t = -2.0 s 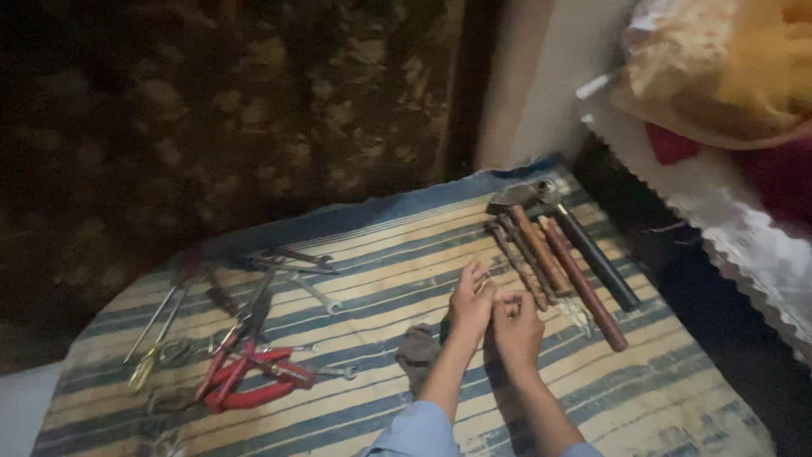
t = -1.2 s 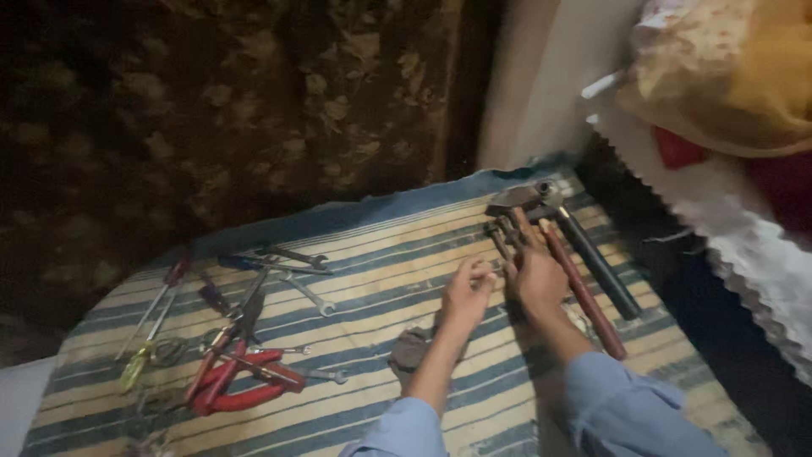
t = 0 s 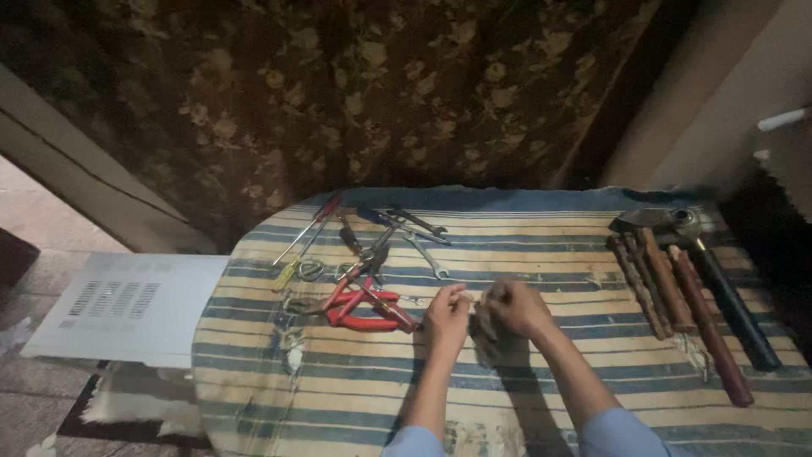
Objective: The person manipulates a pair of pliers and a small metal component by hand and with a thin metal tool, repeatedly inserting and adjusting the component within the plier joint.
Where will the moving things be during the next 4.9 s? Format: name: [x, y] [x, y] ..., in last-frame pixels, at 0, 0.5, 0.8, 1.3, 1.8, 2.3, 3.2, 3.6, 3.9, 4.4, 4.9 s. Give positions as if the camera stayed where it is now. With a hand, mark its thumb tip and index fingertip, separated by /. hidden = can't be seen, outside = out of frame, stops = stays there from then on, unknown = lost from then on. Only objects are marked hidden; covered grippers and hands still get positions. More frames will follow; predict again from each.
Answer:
crumpled grey sandpaper: [483, 319] [455, 313] [468, 311] [466, 315] stops
short red-handled screwdriver: [388, 308] [388, 308] [388, 308] [377, 304] [382, 300] [401, 301] [394, 295] [394, 278] [386, 257] [403, 248] [403, 248]
left hand: [463, 294]/[464, 285] [404, 319]/[394, 308] [395, 312]/[391, 313] [413, 318]/[392, 289] [416, 310]/[375, 290] [410, 314]/[387, 287] [403, 307]/[380, 298] [393, 289]/[373, 287] [379, 286]/[360, 260] [394, 317]/[375, 294] [376, 302]/[362, 278]
right hand: [485, 302]/[497, 297] [452, 320]/[455, 298] [481, 322]/[479, 291] [471, 305]/[476, 295] [469, 309]/[474, 302] [469, 316]/[473, 304] stops

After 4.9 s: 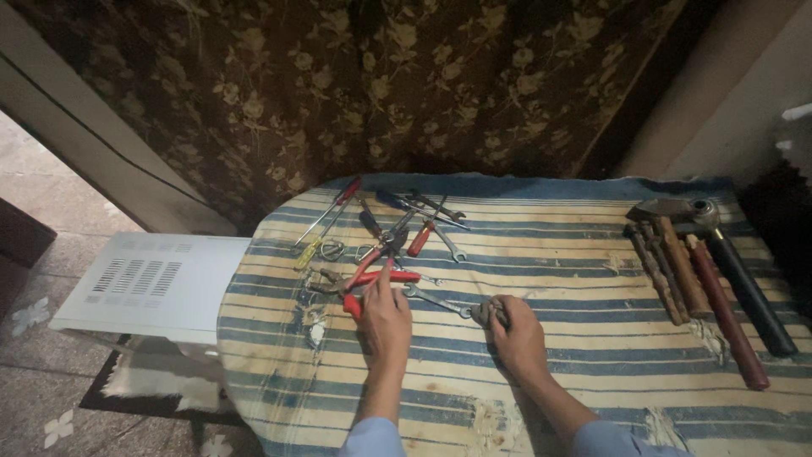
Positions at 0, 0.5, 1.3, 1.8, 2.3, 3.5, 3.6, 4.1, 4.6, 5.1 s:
crumpled grey sandpaper: [488, 312] [489, 313] [493, 313] [489, 310] [492, 311] [495, 298] [515, 295] [587, 335] [588, 332] [594, 327]
large pliers with thick bright red handles: [357, 289] [357, 289] [357, 289] [357, 289] [362, 289] [458, 283] [479, 291] [547, 323] [542, 321] [551, 312]
pliers with slim faded red handles: [379, 258] [380, 252] [410, 271] [435, 261] [400, 249] stops
left hand: [399, 289]/[386, 265] [361, 286]/[357, 264] [382, 281]/[361, 262] [403, 273]/[385, 261] [364, 298]/[320, 277] [434, 272]/[421, 236] [456, 282]/[447, 239] [528, 294]/[525, 274] [534, 358]/[531, 303] [540, 326]/[544, 292]
right hand: [491, 312]/[496, 301] [492, 313]/[495, 301] [497, 310]/[501, 298] [502, 301]/[503, 297] [502, 304]/[503, 299] [510, 282]/[507, 278] [526, 277]/[525, 271] [592, 323]/[598, 326] [593, 334]/[609, 316] [588, 338]/[606, 319]

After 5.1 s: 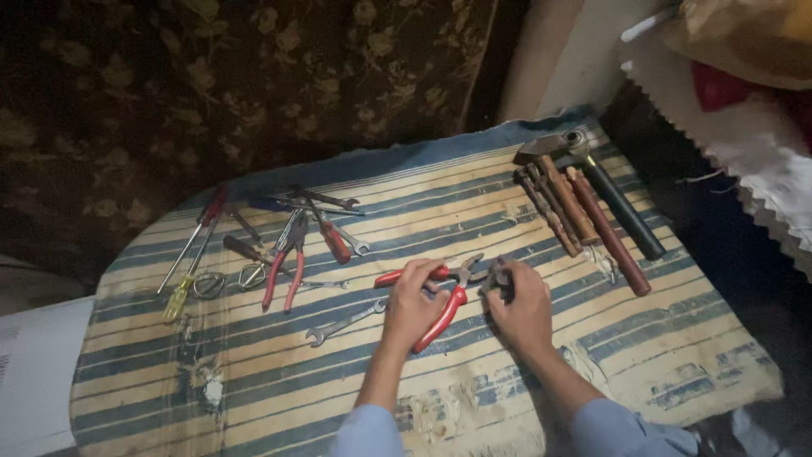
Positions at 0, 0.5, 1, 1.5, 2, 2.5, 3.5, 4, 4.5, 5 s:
crumpled grey sandpaper: [497, 278] [490, 271] [484, 280] [482, 282] [489, 275] [480, 277] [492, 279] stops
left hand: [449, 293]/[444, 259] [447, 290]/[438, 266] [464, 304]/[444, 271] stops
right hand: [494, 290]/[505, 266] [495, 280]/[496, 264] [484, 289]/[481, 262] [492, 296]/[484, 270] [489, 292]/[486, 265] [487, 292]/[478, 265] [495, 291]/[496, 264] [499, 291]/[497, 268] [491, 297]/[491, 270] [496, 296]/[499, 267]

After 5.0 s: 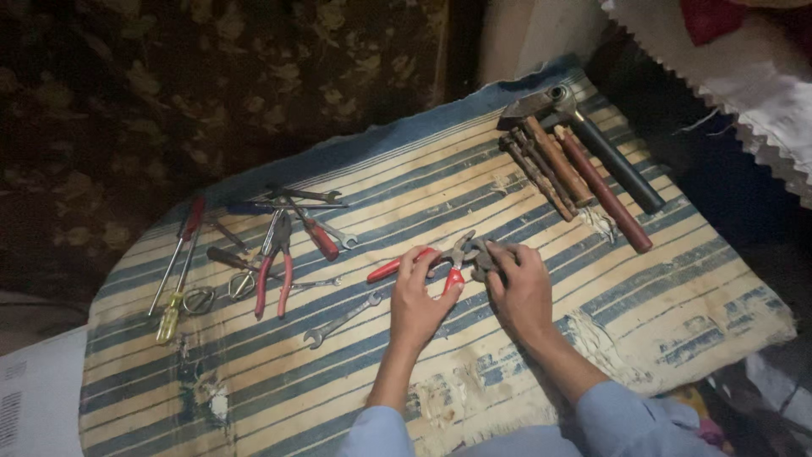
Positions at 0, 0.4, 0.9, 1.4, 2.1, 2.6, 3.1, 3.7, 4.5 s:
crumpled grey sandpaper: [485, 259] [481, 258] [473, 260] [475, 259] [468, 261] [469, 261] [466, 256] [458, 259] [457, 266]
large pliers with thick bright red handles: [441, 265] [442, 266] [440, 266] [438, 266] [438, 267] [439, 267] [437, 271] [430, 270] [427, 274]
right hand: [490, 274]/[490, 243] [487, 276]/[483, 247] [476, 280]/[472, 251] [476, 277]/[472, 249] [468, 272]/[466, 253] [470, 273]/[460, 251] [474, 269]/[465, 247] [463, 269]/[463, 254] [461, 280]/[458, 256]

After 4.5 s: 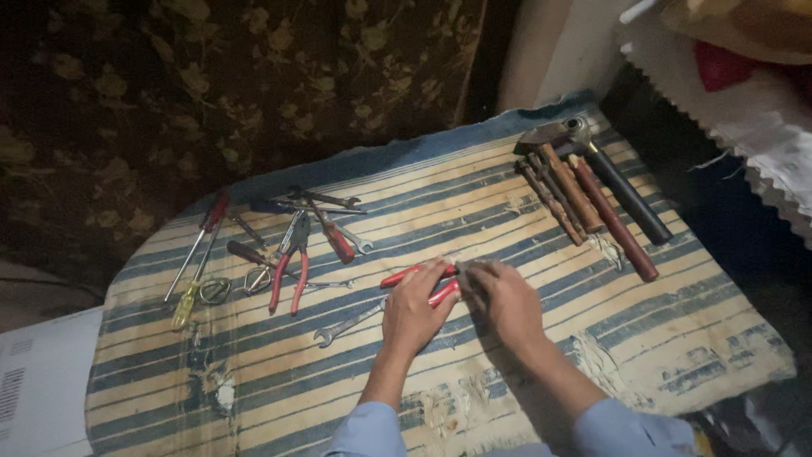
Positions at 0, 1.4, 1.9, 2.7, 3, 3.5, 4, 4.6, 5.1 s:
crumpled grey sandpaper: [468, 277] [476, 261] [473, 267] [484, 263] [479, 262] [489, 259] [484, 261] stops
right hand: [472, 291]/[471, 268] [489, 274]/[480, 250] [479, 277]/[471, 261] [491, 279]/[478, 259] [484, 282]/[473, 258] [500, 283]/[488, 251] [491, 277]/[484, 253] stops

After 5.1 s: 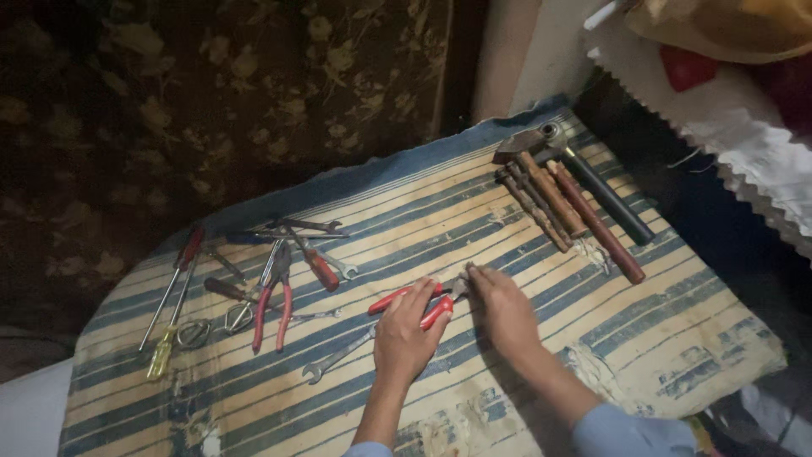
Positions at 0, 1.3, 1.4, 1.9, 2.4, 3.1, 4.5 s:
crumpled grey sandpaper: [471, 274] [468, 280] [462, 280] [499, 285] [501, 287] [502, 283] [471, 279]
left hand: [448, 316]/[433, 280] [448, 316]/[431, 280] [448, 316]/[431, 281] [449, 321]/[433, 282] [441, 307]/[448, 288] [447, 317]/[429, 273] [451, 319]/[428, 282]
right hand: [480, 294]/[472, 267] [472, 304]/[463, 280] [473, 300]/[461, 274] [501, 294]/[494, 271] [501, 295]/[500, 272] [507, 294]/[506, 267] [475, 294]/[467, 267]

